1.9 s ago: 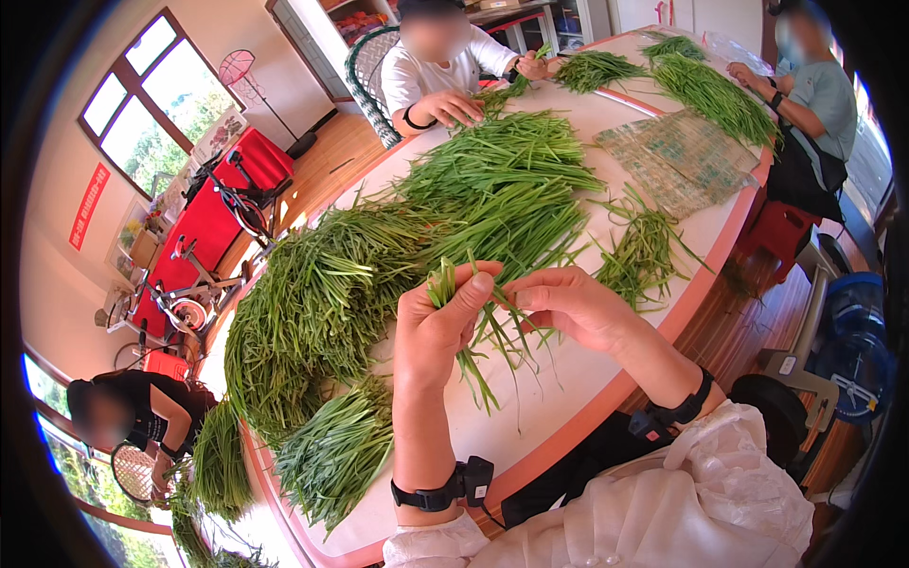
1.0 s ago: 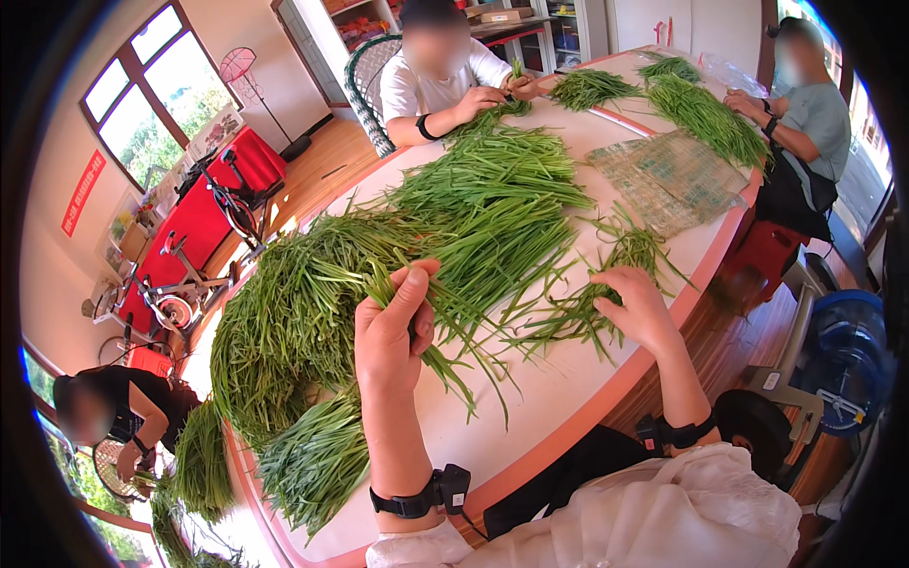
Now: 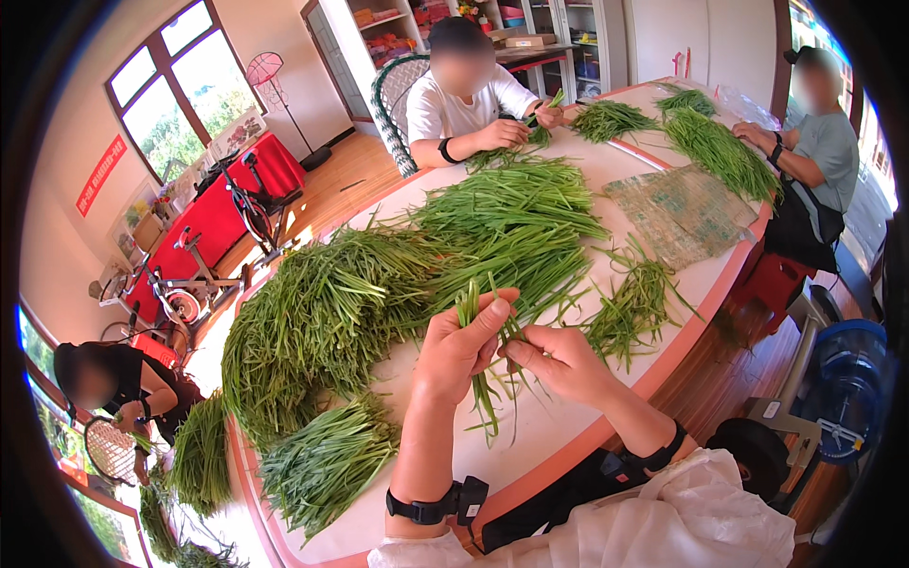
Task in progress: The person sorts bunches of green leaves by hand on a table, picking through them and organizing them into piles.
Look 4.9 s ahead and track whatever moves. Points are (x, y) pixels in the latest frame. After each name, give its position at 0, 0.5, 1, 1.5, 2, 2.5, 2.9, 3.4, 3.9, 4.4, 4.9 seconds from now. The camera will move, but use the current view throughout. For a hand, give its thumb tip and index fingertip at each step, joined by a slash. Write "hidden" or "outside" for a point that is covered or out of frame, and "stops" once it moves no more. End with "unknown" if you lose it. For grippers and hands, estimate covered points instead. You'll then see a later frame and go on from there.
bunch of green leaves: (476, 348) (452, 341) (394, 347) (413, 359) (417, 361) (414, 360) (420, 358) (427, 353) (499, 360) (461, 352) (432, 349)
single green leaf: hidden hidden hidden hidden hidden hidden (544, 280) (584, 291) (533, 348) (499, 374) (465, 383)
left hand: (498, 303)/(511, 296) (453, 287)/(476, 303) (360, 282)/(388, 283) (401, 291)/(415, 274) (409, 291)/(426, 280) (406, 292)/(423, 283) (415, 291)/(431, 284) (441, 306)/(450, 297) (525, 370)/(523, 356) (489, 313)/(495, 308) (440, 295)/(453, 283)
right hand: (509, 349)/(519, 361) (501, 371)/(493, 389) (594, 278)/(590, 271) (583, 264)/(583, 261) (566, 267)/(565, 258) (571, 284)/(570, 282) (578, 257)/(573, 252) (617, 283)/(606, 276) (556, 347)/(543, 335) (520, 358)/(500, 334) (499, 377)/(481, 382)

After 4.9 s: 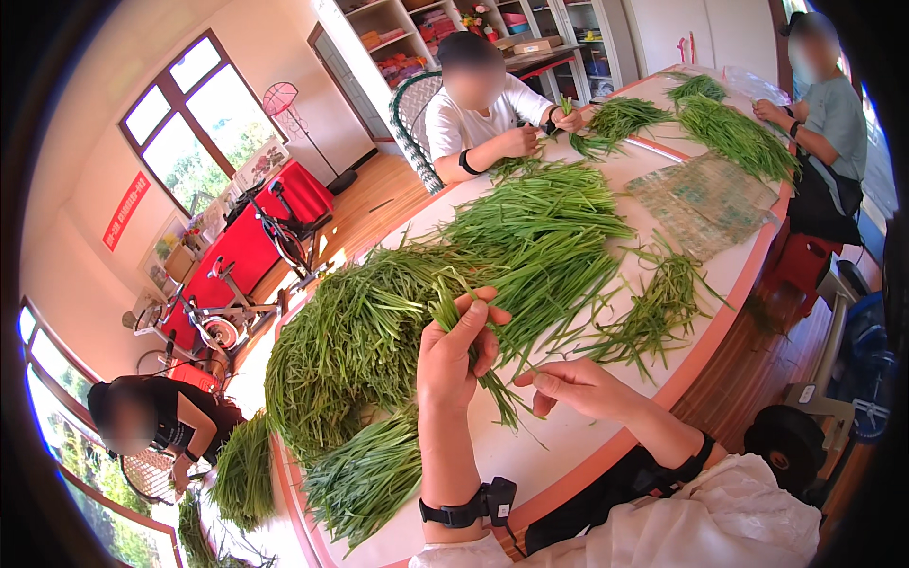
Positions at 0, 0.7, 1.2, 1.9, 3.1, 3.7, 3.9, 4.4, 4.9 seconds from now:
bunch of green leaves: (472, 355) (425, 354) (403, 371) (412, 371) hidden (419, 367) (432, 370) (455, 366) (430, 364)
single green leaf: hidden hidden hidden hidden (575, 258) (579, 237) (557, 248) (501, 348) (466, 359)
left hand: (476, 303)/(488, 291) (384, 301)/(395, 284) (351, 310)/(363, 290) (383, 308)/(395, 293) unknown
right hand: (538, 379)/(520, 385) (550, 387)/(536, 399) (611, 295)/(610, 291) (617, 266)/(611, 265) (599, 235)/(593, 233) (614, 210)/(608, 203) (581, 204)/(571, 193) (474, 306)/(457, 274) (482, 391)/(486, 412)

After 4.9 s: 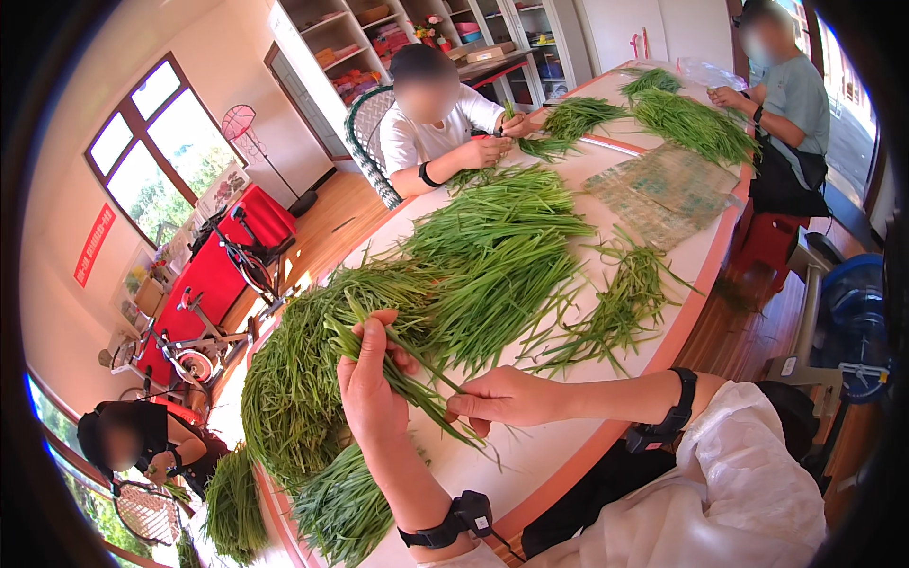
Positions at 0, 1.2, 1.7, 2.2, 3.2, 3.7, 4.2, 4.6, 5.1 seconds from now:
bunch of green leaves: (398, 381) (400, 384) (466, 371) (463, 371) (482, 395) (486, 408) (489, 403) (488, 405) (455, 386)
single green leaf: hidden (503, 265) (488, 332) (485, 331) hidden hidden hidden hidden hidden
left hand: (369, 320)/(388, 314) (375, 325)/(395, 316) (493, 341)/(504, 338) (493, 349)/(505, 343) (508, 356)/(517, 373) (509, 359)/(516, 349) (517, 360)/(522, 363) (515, 354)/(521, 362) (470, 328)/(484, 330)
right hand: (453, 402)/(461, 423) (568, 272)/(566, 267) (524, 342)/(525, 331) (509, 332)/(506, 316) (491, 343)/(451, 308) (473, 350)/(452, 345) (480, 337)/(463, 346) (483, 341)/(463, 336) (573, 268)/(572, 264)

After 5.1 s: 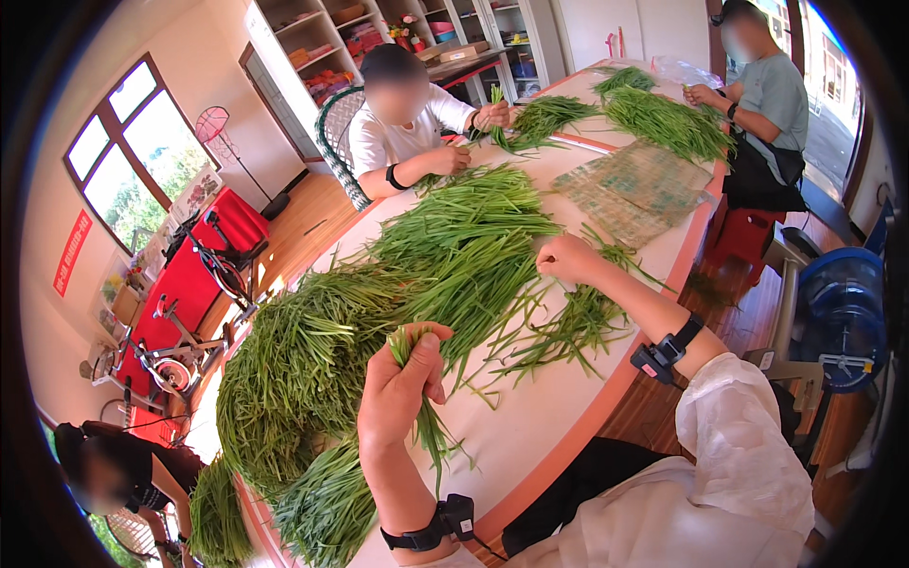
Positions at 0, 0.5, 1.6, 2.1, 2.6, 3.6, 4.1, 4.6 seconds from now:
single green leaf: hidden hidden (538, 283) (538, 283) (538, 283) (532, 285) (542, 326) (472, 322)
left hand: (431, 334)/(446, 335) (432, 341)/(447, 341) (431, 347)/(447, 348) (436, 349)/(451, 350) (437, 348)/(453, 350) (438, 346)/(454, 347) (443, 345)/(457, 344) (457, 339)/(460, 318)
right hand: (541, 268)/(540, 264) (565, 281)/(562, 283) (493, 400)/(483, 351) (544, 363)/(552, 361) (561, 307)/(562, 303) (556, 271)/(544, 274) (549, 319)/(523, 306) (499, 329)/(496, 333)

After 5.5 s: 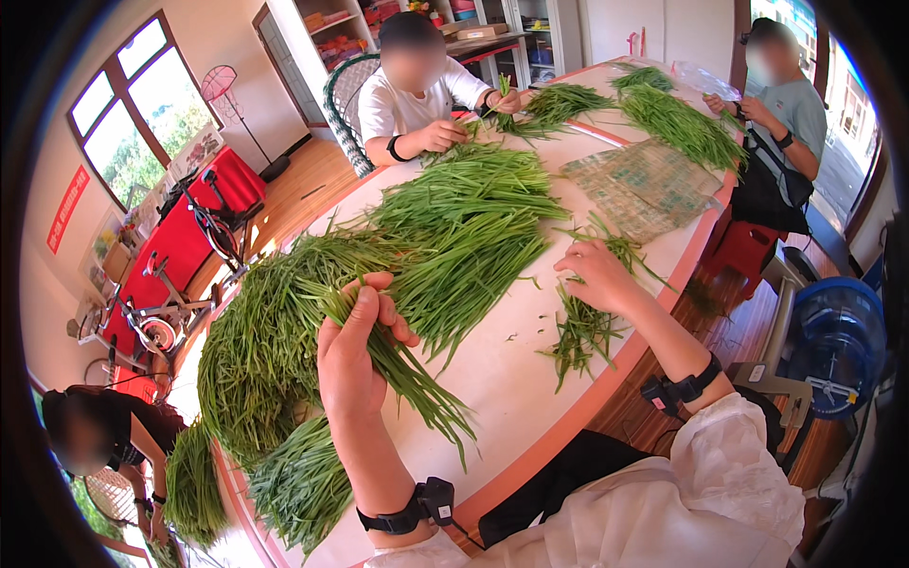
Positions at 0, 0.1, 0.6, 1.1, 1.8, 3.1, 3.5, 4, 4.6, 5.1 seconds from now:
bunch of green leaves: (389, 355) (395, 355) (396, 360) (399, 359) (417, 361) (404, 363) (395, 365) (392, 361) (400, 364) (391, 367)
single green leaf: hidden hidden (505, 269) (512, 259) (453, 327) (453, 349) (448, 361) (484, 356) (467, 354) (454, 365)
left hand: (370, 287)/(388, 275) (375, 285)/(393, 272) (388, 289)/(404, 279) (391, 289)/(407, 278) (433, 297)/(436, 286) (393, 284)/(402, 285) (368, 287)/(383, 285) (366, 286)/(378, 282) (376, 286)/(389, 288) (358, 286)/(373, 288)
right hand: (572, 280)/(566, 272) (562, 262)/(558, 254) (530, 245)/(544, 245) (546, 220)/(546, 221) (459, 271)/(473, 259) (584, 281)/(580, 277) (541, 330)/(533, 327) (505, 333)/(471, 363) (511, 335)/(509, 334) (533, 367)/(527, 370)

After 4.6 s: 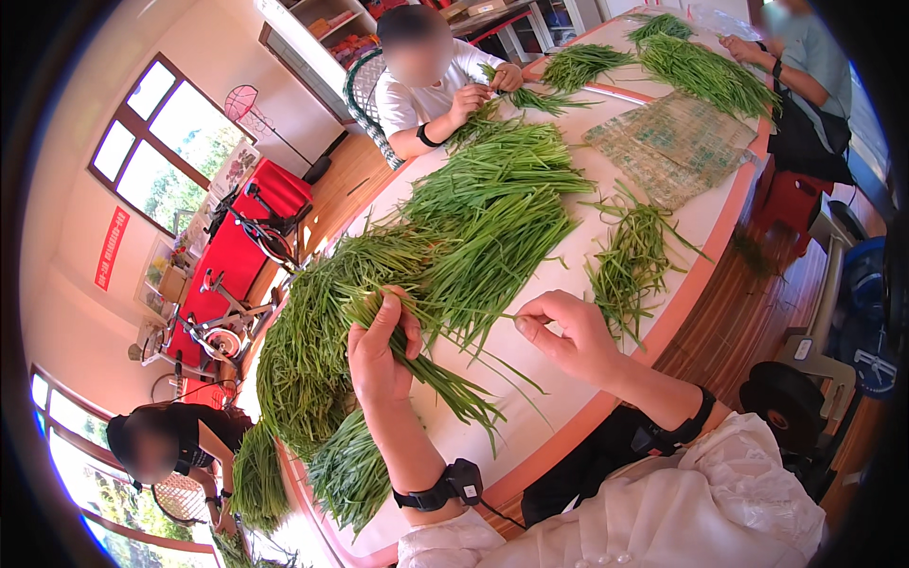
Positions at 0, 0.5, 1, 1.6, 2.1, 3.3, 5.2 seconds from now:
bunch of green leaves: (416, 364) (407, 367) (400, 367) (396, 365) (412, 361) (248, 466) hidden
single green leaf: (480, 349) (466, 361) (471, 356) (470, 343) (545, 306) hidden hidden
left hand: (387, 294)/(400, 294) (369, 297)/(384, 296) (352, 297)/(369, 296) (348, 299)/(363, 297) (354, 298)/(371, 292) (242, 460)/(234, 446) (500, 335)/(494, 311)
right hand: (525, 326)/(524, 324) (549, 357)/(546, 359) (538, 377)/(534, 376) (530, 368)/(531, 368) (578, 299)/(573, 309) (629, 269)/(635, 271) (548, 275)/(557, 273)

